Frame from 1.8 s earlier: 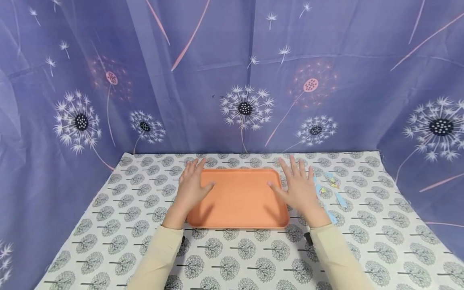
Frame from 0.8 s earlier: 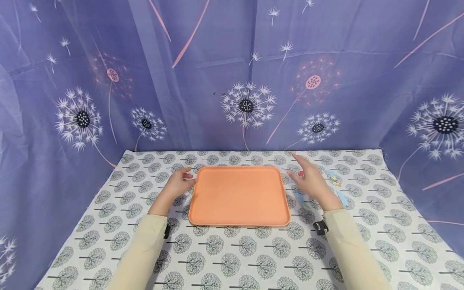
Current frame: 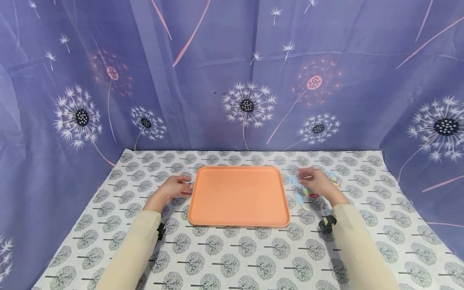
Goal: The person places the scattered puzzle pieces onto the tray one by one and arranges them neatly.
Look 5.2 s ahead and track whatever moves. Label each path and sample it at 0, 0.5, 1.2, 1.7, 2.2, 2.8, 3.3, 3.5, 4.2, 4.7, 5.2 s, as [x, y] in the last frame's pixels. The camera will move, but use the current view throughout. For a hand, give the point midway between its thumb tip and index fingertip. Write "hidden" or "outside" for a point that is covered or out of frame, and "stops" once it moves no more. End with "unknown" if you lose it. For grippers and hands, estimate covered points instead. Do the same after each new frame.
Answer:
light blue puzzle piece: [294, 180] [294, 180] [294, 180] [292, 179] [289, 174] [272, 164] [257, 160] [248, 160] [222, 161] [210, 168] [206, 176]
right hand: [300, 175] [299, 178] [296, 181] [296, 178] [293, 171] [277, 162] [263, 157] [254, 156] [227, 158] [214, 166] [210, 173]

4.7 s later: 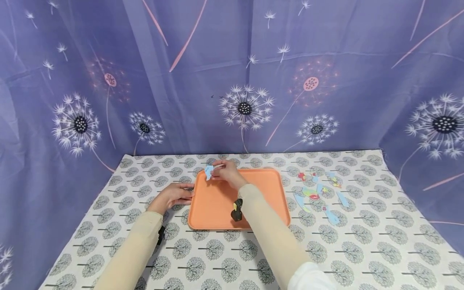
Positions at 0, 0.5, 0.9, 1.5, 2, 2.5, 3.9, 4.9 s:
light blue puzzle piece: [209, 172] [205, 179] stops
right hand: [213, 169] [209, 176] [208, 177] [209, 175] [217, 169] [237, 158] [303, 163] [304, 176]

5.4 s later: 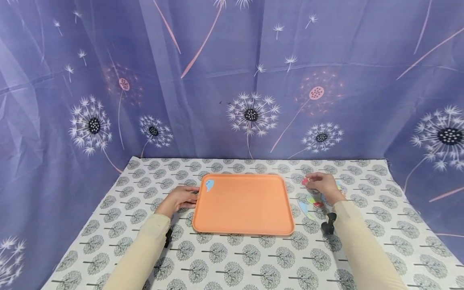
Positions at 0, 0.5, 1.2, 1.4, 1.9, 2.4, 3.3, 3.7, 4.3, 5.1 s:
small red puzzle piece: [305, 182] [302, 177] [278, 167] [269, 165] [247, 167] [231, 171] [220, 181] stops
right hand: [308, 180] [306, 174] [283, 165] [274, 165] [253, 165] [235, 169] [224, 178] [223, 179] [222, 179] [227, 173]

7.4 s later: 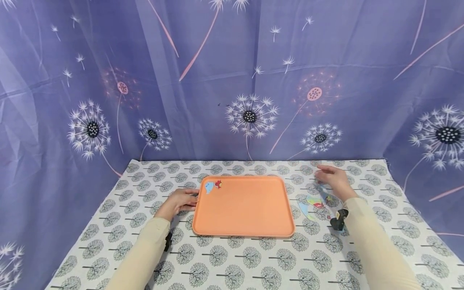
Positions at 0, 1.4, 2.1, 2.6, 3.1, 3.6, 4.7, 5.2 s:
long blue multicolored puzzle piece: [320, 186] [317, 181] [317, 182] [310, 174] [297, 168] [280, 167] [238, 174] [227, 184]
right hand: [319, 170] [320, 181] [322, 176] [316, 171] [303, 167] [285, 164] [244, 172] [232, 181]

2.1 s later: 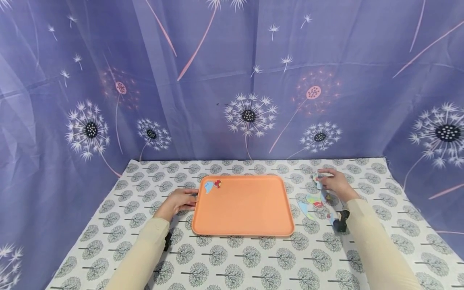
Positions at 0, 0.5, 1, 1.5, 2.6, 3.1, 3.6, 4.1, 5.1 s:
long blue multicolored puzzle piece: [317, 181] [310, 173] [296, 168] [279, 166] [238, 174] [227, 183] stops
right hand: [321, 175] [316, 170] [303, 166] [285, 163] [243, 172] [232, 180] [230, 183] [230, 183] [243, 173]

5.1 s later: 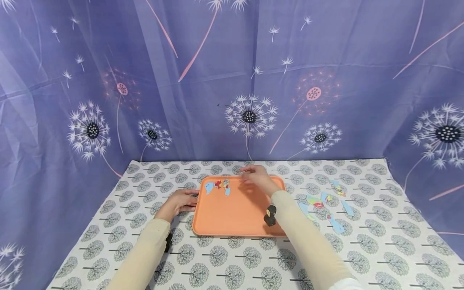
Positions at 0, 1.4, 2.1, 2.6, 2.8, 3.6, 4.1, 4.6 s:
green and red puzzle piece: [315, 202] [315, 202] [315, 202] [314, 202] [314, 201] [315, 202] [310, 198] [299, 189]
right hand: [244, 174] [304, 179] [318, 195] [316, 200] [316, 200] [315, 197] [313, 191] [301, 184]

